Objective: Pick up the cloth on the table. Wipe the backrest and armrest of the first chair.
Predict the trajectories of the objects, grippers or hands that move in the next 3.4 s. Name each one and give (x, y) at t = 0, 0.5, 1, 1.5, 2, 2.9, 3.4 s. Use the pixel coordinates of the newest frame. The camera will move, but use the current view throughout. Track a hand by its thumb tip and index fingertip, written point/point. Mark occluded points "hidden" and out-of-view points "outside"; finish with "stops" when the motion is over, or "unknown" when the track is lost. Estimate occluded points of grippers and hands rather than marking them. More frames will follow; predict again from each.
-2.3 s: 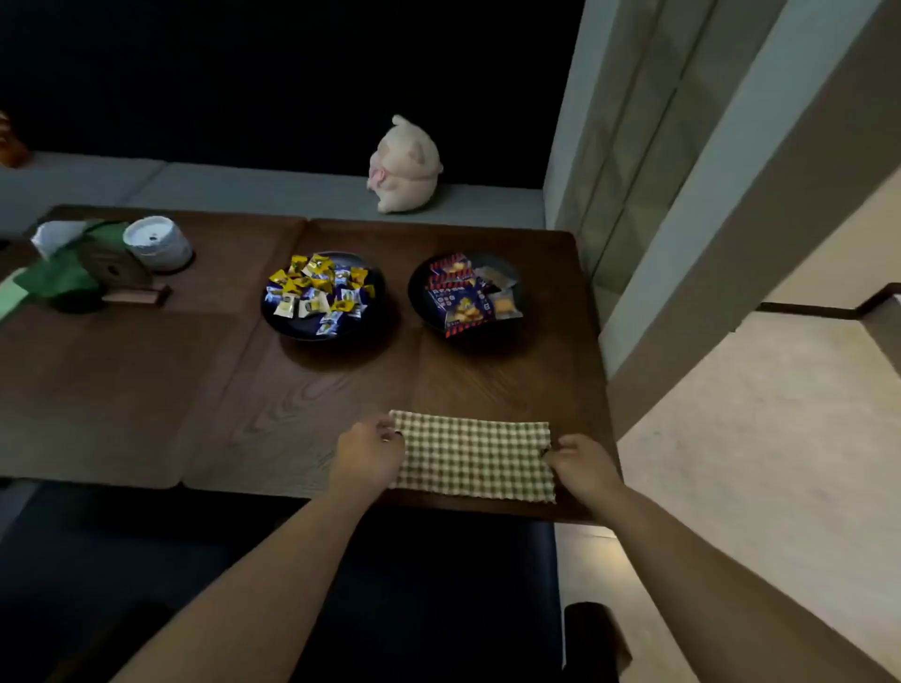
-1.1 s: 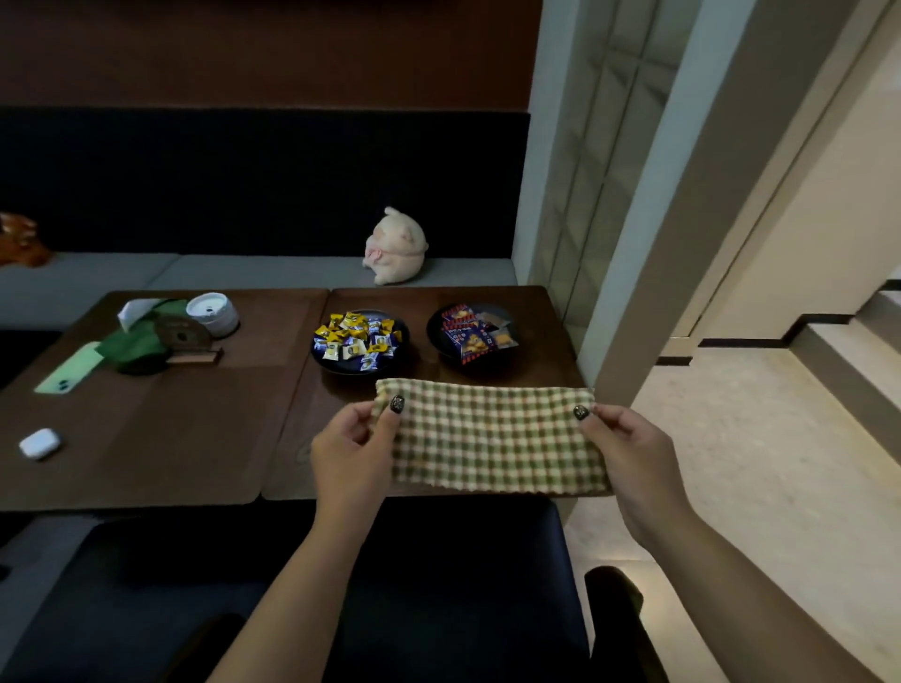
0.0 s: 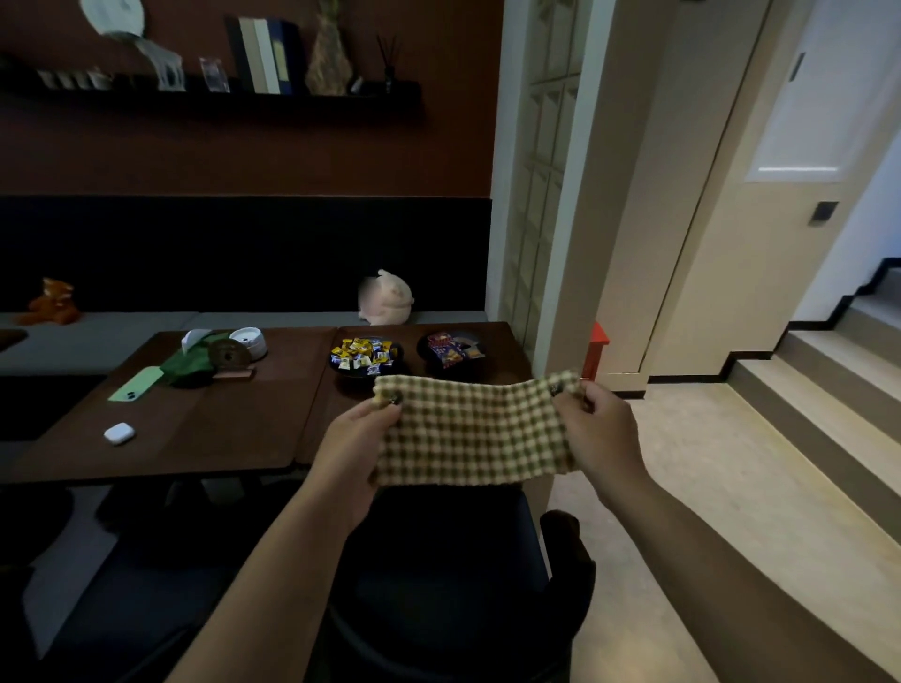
green and cream checkered cloth: (476, 431) (517, 431) (534, 417) (529, 434) (530, 490) (602, 508) (551, 516)
left hand: (399, 409)/(415, 399) (496, 412)/(533, 413) (511, 397)/(553, 402) (479, 386)/(515, 391) (492, 430)/(502, 450) (550, 533)/(558, 537) (512, 544)/(530, 553)
right hand: (559, 391)/(551, 396) (518, 419)/(505, 398) (529, 427)/(527, 398) (545, 393)/(552, 378) (526, 473)/(538, 467) (602, 515)/(599, 498) (547, 556)/(555, 565)

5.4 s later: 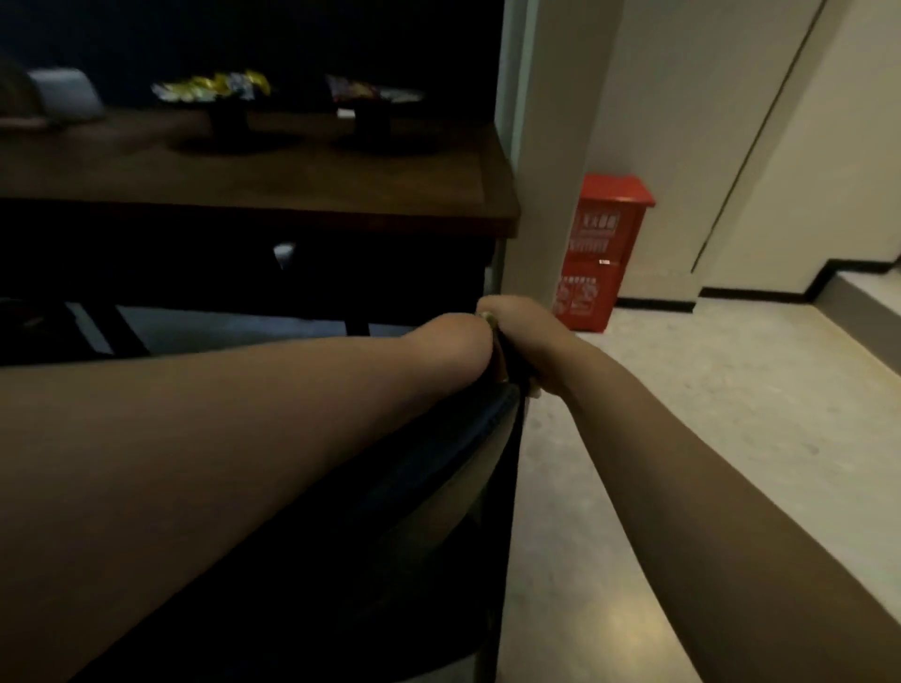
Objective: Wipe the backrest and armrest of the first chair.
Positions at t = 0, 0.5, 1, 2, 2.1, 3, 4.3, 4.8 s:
green and cream checkered cloth: (490, 321) (489, 320) (488, 319) (487, 303) (513, 308) (509, 528) (499, 540) (526, 501)

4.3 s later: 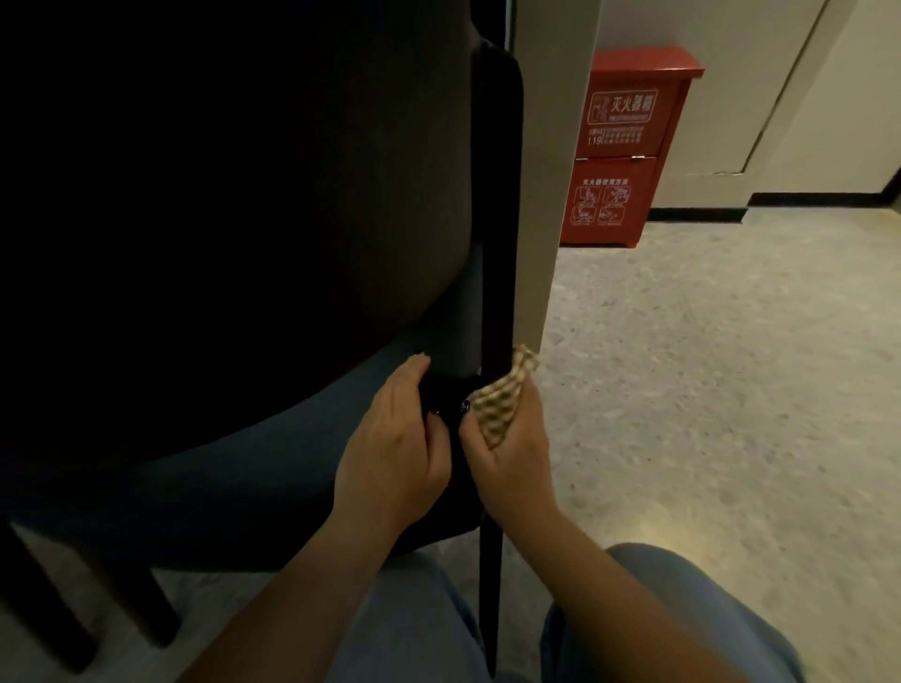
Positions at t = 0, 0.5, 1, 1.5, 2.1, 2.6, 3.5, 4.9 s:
green and cream checkered cloth: (500, 400) (534, 354) (492, 406) (516, 393) (512, 159) (478, 104) hidden outside
left hand: (432, 413)/(422, 357) (438, 413)/(428, 365) (439, 416)/(430, 366) (437, 419)/(423, 359) (439, 419)/(441, 399) (445, 424)/(444, 402) unknown
right hand: (458, 413)/(505, 357) (500, 267)/(446, 304) (539, 363)/(494, 381) (516, 322)/(471, 348) (545, 83)/(518, 131) (455, 14)/(452, 83) unknown

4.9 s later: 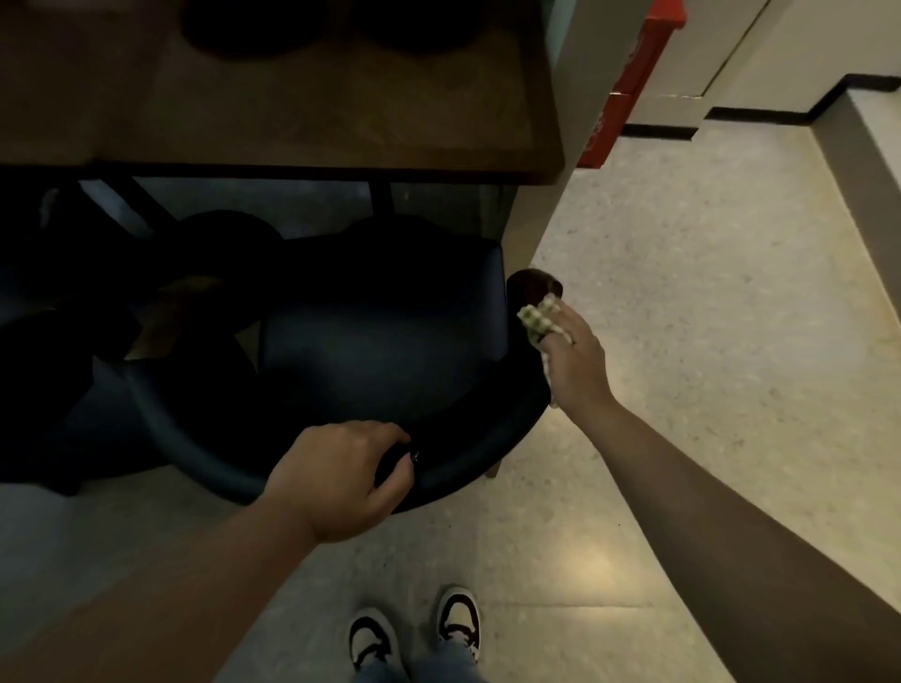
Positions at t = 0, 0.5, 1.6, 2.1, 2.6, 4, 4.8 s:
green and cream checkered cloth: (541, 320) (522, 352) (471, 425) (375, 476) (220, 405) (120, 400) (81, 410)
left hand: (417, 452)/(412, 444) (411, 450)/(409, 443) (292, 454)/(308, 434) (203, 347)/(235, 339) (137, 256)/(209, 275) (165, 313)/(197, 353) (115, 309)/(113, 347)
right hand: (541, 329)/(535, 297) (513, 360)/(503, 364) (392, 447)/(411, 411) (280, 470)/(316, 448) (127, 347)/(160, 347) (112, 420)/(103, 365) (109, 441)/(107, 401)

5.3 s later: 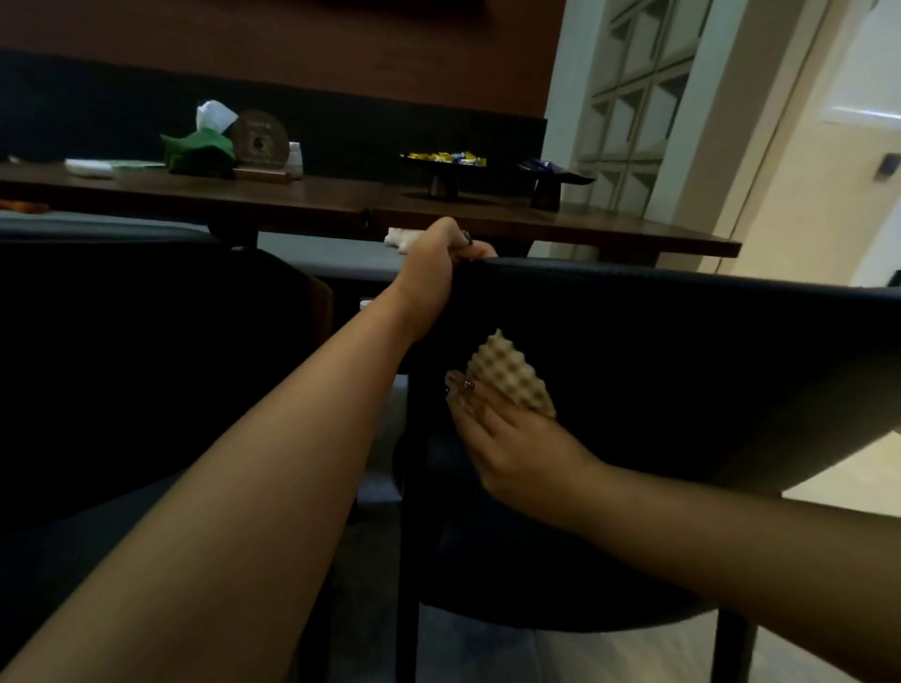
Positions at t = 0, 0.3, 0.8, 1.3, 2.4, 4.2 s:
green and cream checkered cloth: (507, 376) (477, 286) (483, 287) (472, 397) (876, 330) (879, 399)
left hand: (460, 243)/(468, 257) (470, 247)/(476, 270) (485, 227)/(498, 278) (495, 240)/(500, 263) (781, 228)/(713, 308) outside
right hand: (474, 432)/(468, 400) (504, 309)/(492, 262) (501, 327)/(488, 294) (480, 447)/(480, 417) (898, 370)/outside (858, 402)/(851, 400)

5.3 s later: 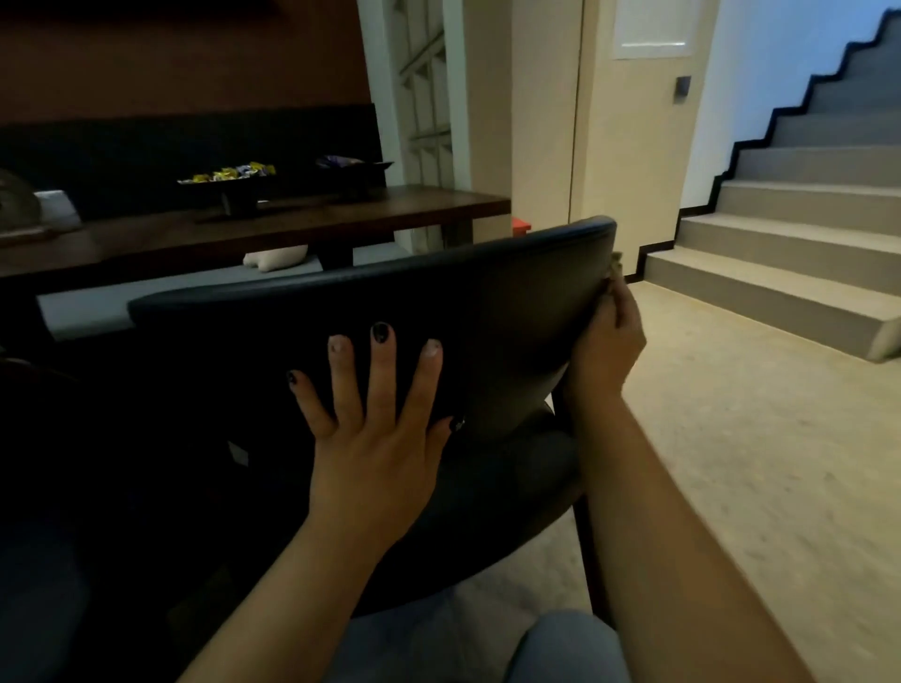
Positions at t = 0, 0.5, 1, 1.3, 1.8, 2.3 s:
green and cream checkered cloth: (615, 268) (612, 275) (542, 266) (402, 295) (298, 363) (268, 384)
left hand: (446, 414)/(418, 336) (450, 416)/(423, 339) (326, 426)/(235, 429) (278, 445)/(339, 426) (272, 458)/(345, 430) (286, 467)/(354, 436)
right hand: (608, 296)/(608, 267) (597, 306)/(617, 264) (500, 340)/(503, 274) (415, 358)/(391, 323) (344, 400)/(315, 391) (309, 416)/(290, 409)

